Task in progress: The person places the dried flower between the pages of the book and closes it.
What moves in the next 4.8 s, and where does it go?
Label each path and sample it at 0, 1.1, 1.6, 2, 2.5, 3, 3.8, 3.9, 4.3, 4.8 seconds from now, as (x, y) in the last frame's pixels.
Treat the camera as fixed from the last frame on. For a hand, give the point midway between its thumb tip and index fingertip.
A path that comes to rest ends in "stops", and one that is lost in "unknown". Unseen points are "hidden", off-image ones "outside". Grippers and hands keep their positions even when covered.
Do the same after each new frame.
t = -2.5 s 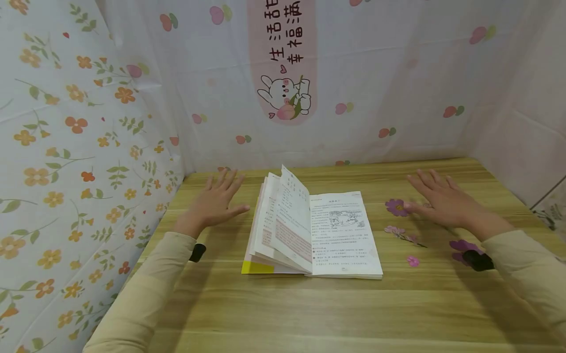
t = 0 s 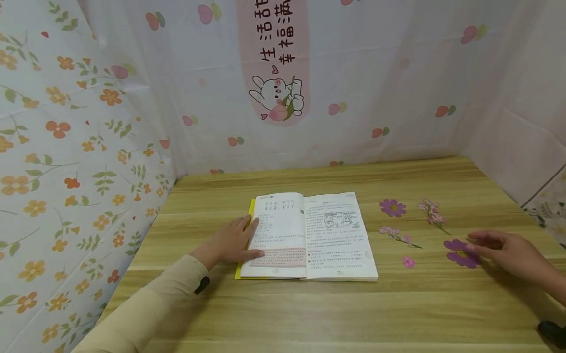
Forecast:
large purple dried flower: (462, 253) (463, 252) (466, 248) (462, 235) (433, 221) (394, 211) (339, 216) (333, 217) (320, 225) (316, 229)
right hand: (473, 242) (471, 247) (477, 242) (474, 236) (446, 220) (407, 210) (346, 213) (341, 214) (327, 221) (323, 226)

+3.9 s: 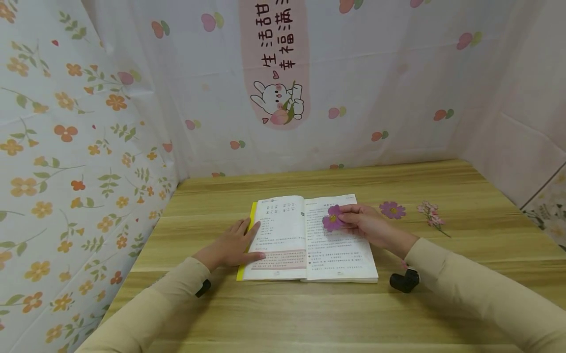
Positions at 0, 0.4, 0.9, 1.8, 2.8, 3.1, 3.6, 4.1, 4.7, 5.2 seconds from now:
large purple dried flower: (333, 219) (321, 226) (317, 231) stops
right hand: (341, 216) (327, 223) (323, 228) (332, 220) (343, 207) (344, 206) (344, 207) (345, 207) (347, 191) (350, 180)

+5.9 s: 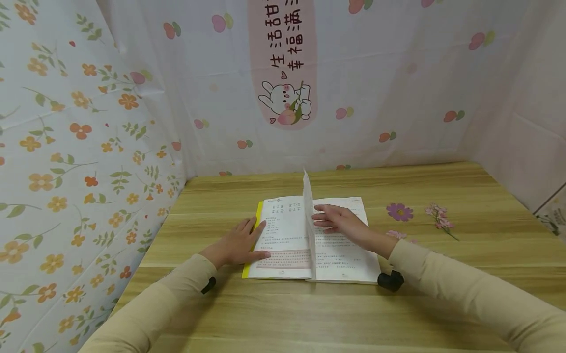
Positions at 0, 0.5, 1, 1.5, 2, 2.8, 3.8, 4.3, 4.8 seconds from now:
right hand: (322, 209) (300, 237) (294, 253) (290, 257) (290, 260) (293, 258) (362, 221) (425, 203) (451, 210)

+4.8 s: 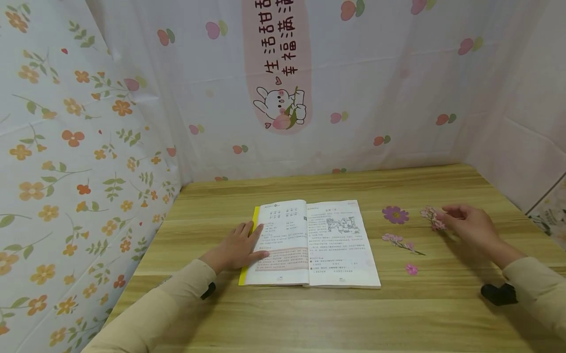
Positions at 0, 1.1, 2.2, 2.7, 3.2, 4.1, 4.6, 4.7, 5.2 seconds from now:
bushy pink dried flower sprig: (434, 220) (435, 220) (432, 219) (417, 215) (391, 212) (334, 216) (323, 224) (322, 224) (317, 229)
right hand: (446, 212) (445, 224) (443, 220) (430, 212) (401, 210) (345, 218) (333, 227) (331, 228) (323, 233)

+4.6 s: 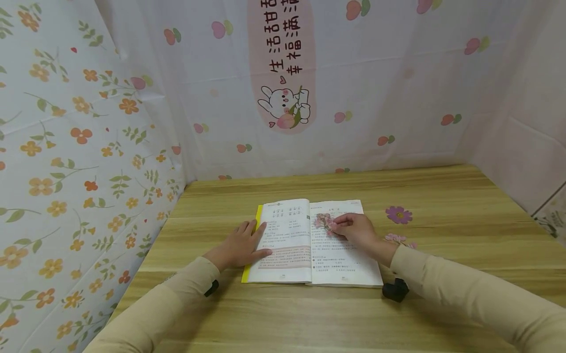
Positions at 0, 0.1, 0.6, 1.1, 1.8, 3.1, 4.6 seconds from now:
right hand: (336, 226) (334, 227) (327, 232) (329, 233) (345, 215) (350, 209) (354, 187)

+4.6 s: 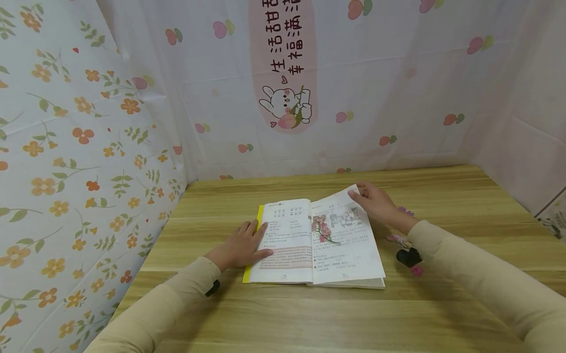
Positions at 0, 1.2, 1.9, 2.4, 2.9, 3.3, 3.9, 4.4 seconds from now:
left hand: (272, 238) (272, 239) (266, 236) (264, 236) (262, 232) (269, 234) stops
right hand: (356, 188) (313, 223) (297, 251) (295, 258) stops

